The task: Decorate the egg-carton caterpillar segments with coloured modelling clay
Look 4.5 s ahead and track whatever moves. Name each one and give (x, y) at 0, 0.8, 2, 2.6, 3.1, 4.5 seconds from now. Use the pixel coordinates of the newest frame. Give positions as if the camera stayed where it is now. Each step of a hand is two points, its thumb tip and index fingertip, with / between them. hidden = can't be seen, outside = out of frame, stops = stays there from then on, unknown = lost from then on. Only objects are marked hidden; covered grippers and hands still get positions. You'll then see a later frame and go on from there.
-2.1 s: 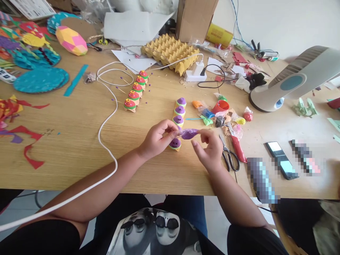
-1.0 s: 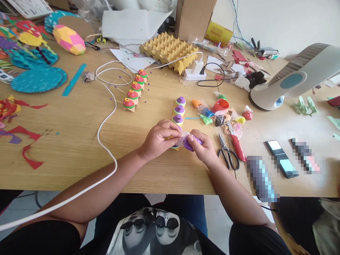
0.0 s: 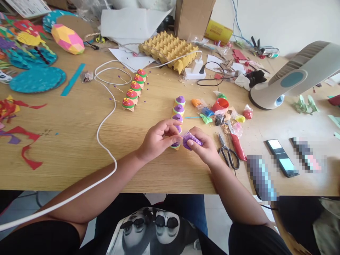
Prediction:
small plastic bag of purple clay: (191, 141) (192, 144) (191, 142) (194, 141) (193, 141) (241, 103)
left hand: (182, 138)/(181, 125) (180, 135)/(182, 125) (185, 150)/(192, 139) (164, 119)/(172, 119) (166, 120)/(172, 119) (168, 118)/(171, 119)
right hand: (188, 140)/(186, 142) (194, 135)/(197, 141) (193, 134)/(194, 137) (194, 129)/(194, 131) (195, 131)/(192, 131) (244, 101)/(247, 107)

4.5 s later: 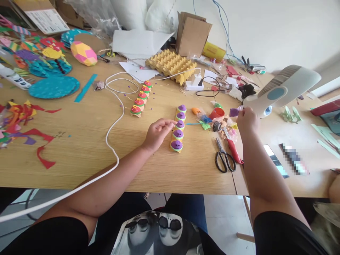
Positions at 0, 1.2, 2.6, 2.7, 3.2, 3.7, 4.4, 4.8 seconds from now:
right hand: (237, 111)/(240, 116) (176, 128)/(176, 127) (179, 125)/(178, 129) (179, 124)/(179, 129) (189, 117)/(189, 120) (185, 115)/(184, 117) (186, 114)/(186, 113) (182, 114)/(181, 111)

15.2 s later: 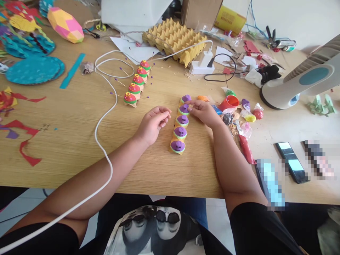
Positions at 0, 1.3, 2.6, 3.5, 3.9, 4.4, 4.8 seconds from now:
left hand: (169, 113)/(168, 113) (169, 114)/(169, 113) (169, 114)/(170, 113) (187, 136)/(186, 135) (183, 131)/(183, 131) (184, 133)/(186, 132) (184, 133)/(186, 129)
right hand: (185, 108)/(185, 107) (185, 104)/(185, 105) (211, 83)/(197, 91) (216, 114)/(184, 110) (187, 132)/(183, 137) (188, 131)/(186, 136) (189, 131)/(188, 135)

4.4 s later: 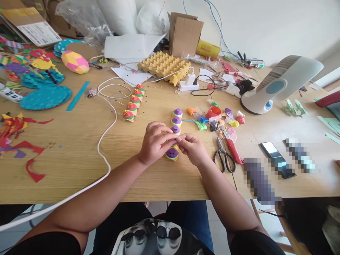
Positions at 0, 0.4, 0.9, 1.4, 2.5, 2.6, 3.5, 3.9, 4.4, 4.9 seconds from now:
left hand: (175, 139)/(177, 138) (175, 140)/(176, 136) (164, 127)/(165, 124) (165, 128)/(168, 126) (174, 137)/(176, 137) (174, 137)/(175, 137) (176, 139)/(177, 136) (176, 141)/(177, 137) (177, 141)/(178, 137) (174, 139)/(178, 137)
right hand: (177, 137)/(177, 142) (178, 137)/(179, 141) (183, 130)/(182, 137) (184, 130)/(182, 137) (179, 134)/(176, 140) (175, 138)/(176, 140) (180, 135)/(180, 140) (178, 136)/(178, 140) stops

